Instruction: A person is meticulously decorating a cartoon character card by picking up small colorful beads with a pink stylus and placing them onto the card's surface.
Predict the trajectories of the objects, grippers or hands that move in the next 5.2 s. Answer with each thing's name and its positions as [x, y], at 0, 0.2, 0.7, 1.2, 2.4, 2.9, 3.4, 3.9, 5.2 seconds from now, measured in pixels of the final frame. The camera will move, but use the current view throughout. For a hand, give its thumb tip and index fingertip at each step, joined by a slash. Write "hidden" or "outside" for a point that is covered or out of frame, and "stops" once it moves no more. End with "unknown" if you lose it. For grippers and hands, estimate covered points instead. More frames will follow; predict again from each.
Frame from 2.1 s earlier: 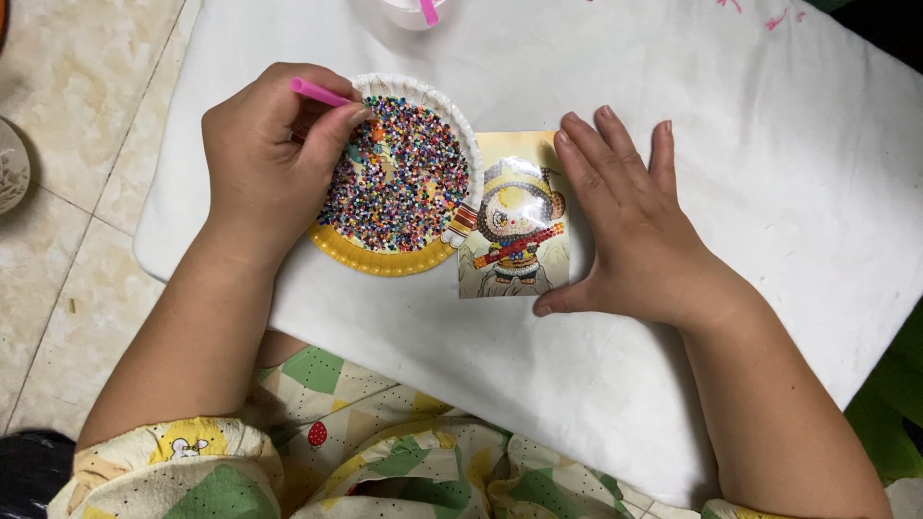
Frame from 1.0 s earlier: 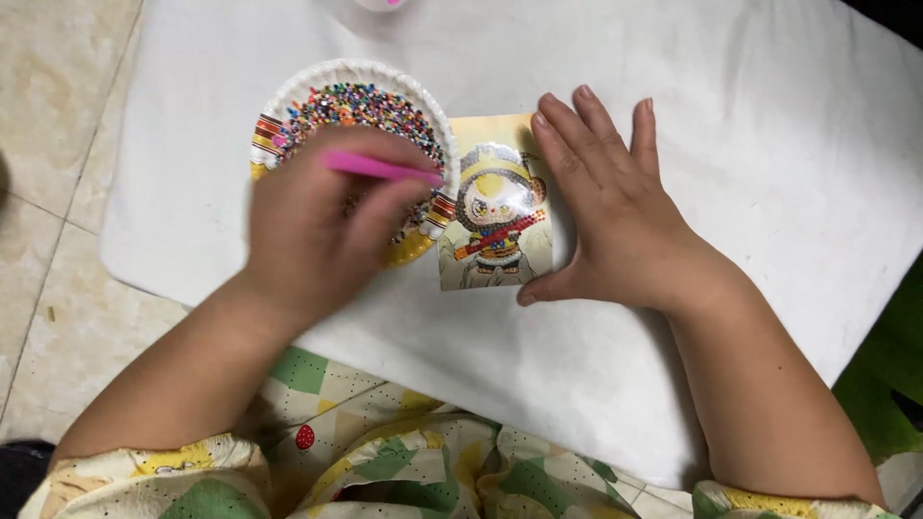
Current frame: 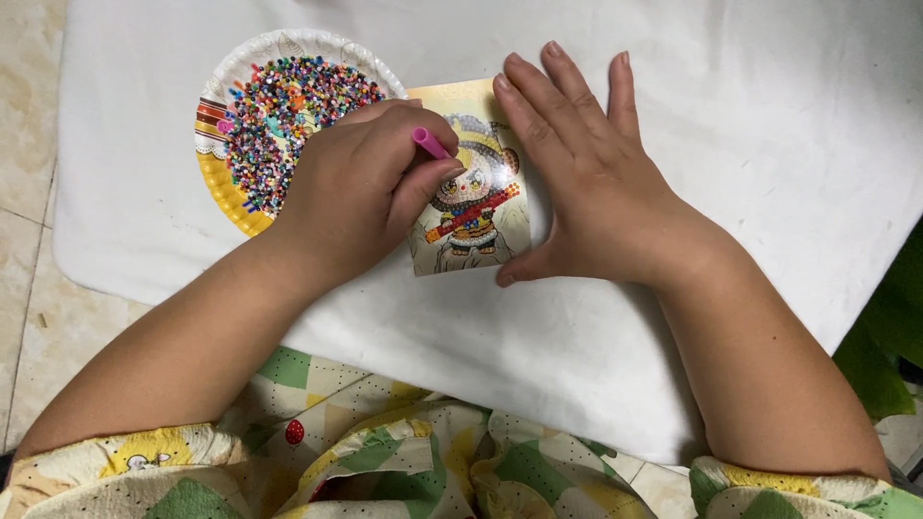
pink stylus pen: [437, 150] [435, 148] [434, 149] [439, 150] outside [170, 4] [184, 7] [182, 0] [188, 74]
left hand: [452, 157]/[441, 146] [450, 154]/[440, 146] [453, 158]/[442, 148] [454, 158]/[443, 150] [218, 11]/outside [208, 15]/[192, 1] [220, 17]/[213, 1] [217, 11]/outside [218, 89]/[206, 65]

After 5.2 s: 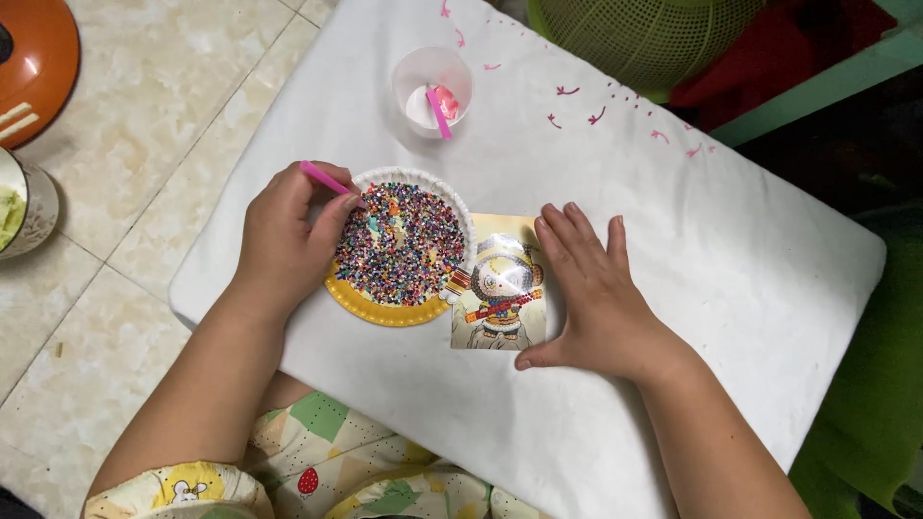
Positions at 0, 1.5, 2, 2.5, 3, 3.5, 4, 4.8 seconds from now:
pink stylus pen: [332, 183] [499, 248] [496, 249] [431, 230] [415, 203] [384, 190] [353, 192] [377, 214]
left hand: [347, 195]/[345, 180] [506, 264]/[497, 260] [507, 260]/[493, 259] [437, 247]/[431, 257] [428, 222]/[427, 229] [399, 203]/[400, 210] [371, 205]/[372, 193] [397, 233]/[398, 230]

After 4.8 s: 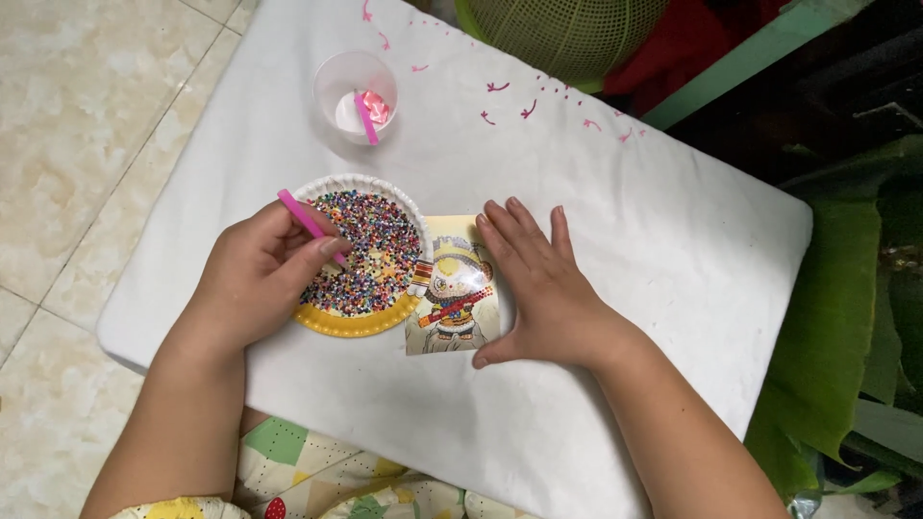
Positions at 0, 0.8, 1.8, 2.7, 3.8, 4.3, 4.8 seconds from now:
pink stylus pen: [313, 228] [335, 245] [328, 240] [282, 206] [295, 209] stops
left hand: [336, 245]/[338, 242] [352, 261]/[360, 259] [345, 255]/[356, 244] [314, 218]/[306, 205] [323, 225]/[317, 211] stops

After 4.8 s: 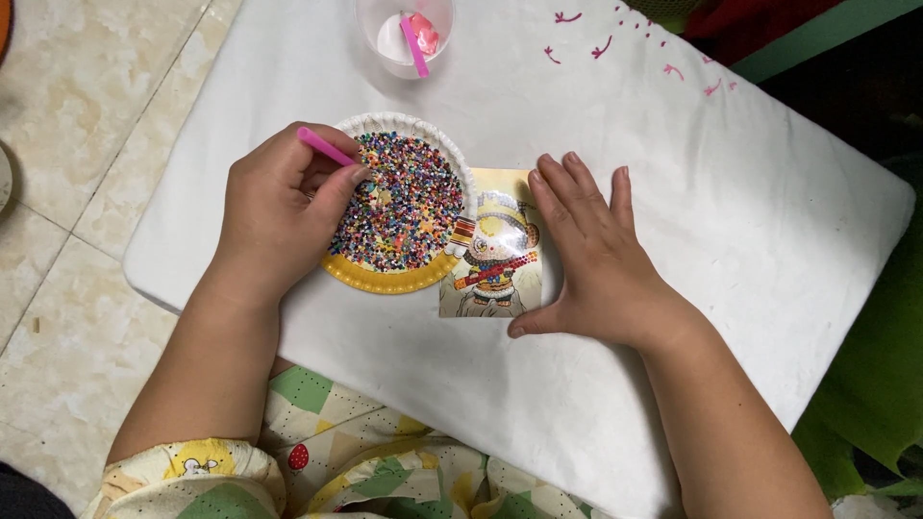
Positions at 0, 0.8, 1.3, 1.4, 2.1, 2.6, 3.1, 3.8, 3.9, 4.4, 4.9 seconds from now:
pink stylus pen: [333, 153] [325, 143] [332, 150] [333, 150] [340, 152] [431, 217] [494, 206] [495, 206] [472, 188] [477, 210] [488, 214]
left hand: [359, 168]/[356, 158] [355, 168]/[347, 155] [360, 171]/[349, 156] [360, 172]/[351, 158] [365, 174]/[356, 160] [452, 231]/[444, 215] [505, 225]/[494, 217] [504, 223]/[494, 213] [493, 207]/[485, 193] [494, 227]/[486, 218] [501, 226]/[491, 221]

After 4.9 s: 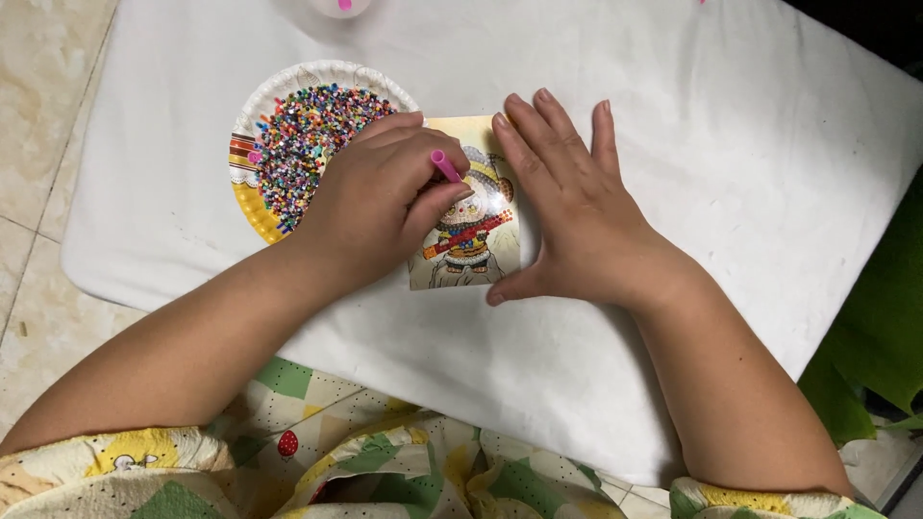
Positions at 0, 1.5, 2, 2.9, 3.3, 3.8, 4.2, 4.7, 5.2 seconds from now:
pink stylus pen: [448, 170] [236, 114] [248, 115] [446, 160] [445, 160] [237, 94] [210, 147] [223, 150] [235, 153]
left hand: [466, 183]/[453, 179] [273, 133]/[261, 122] [283, 133]/[269, 124] [466, 180]/[456, 169] [462, 180]/[453, 171] [297, 122]/[270, 92] [256, 160]/[238, 139] [272, 171]/[252, 154] [284, 169]/[262, 153]

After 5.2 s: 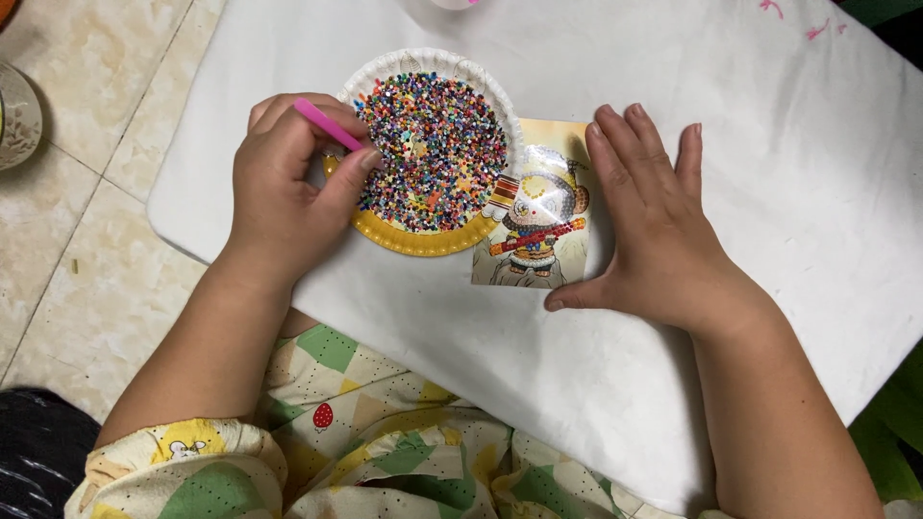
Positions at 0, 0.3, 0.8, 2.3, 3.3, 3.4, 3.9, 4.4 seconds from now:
pink stylus pen: [333, 128] [313, 119] [277, 106] [352, 50] [360, 56] [361, 55] [430, 90] [550, 152]
left hand: [374, 150]/[358, 132] [355, 133]/[339, 121] [311, 110]/[299, 99] [389, 74]/[372, 61] [395, 81]/[383, 68] [396, 82]/[384, 69] [472, 122]/[458, 102] [559, 176]/[532, 167]

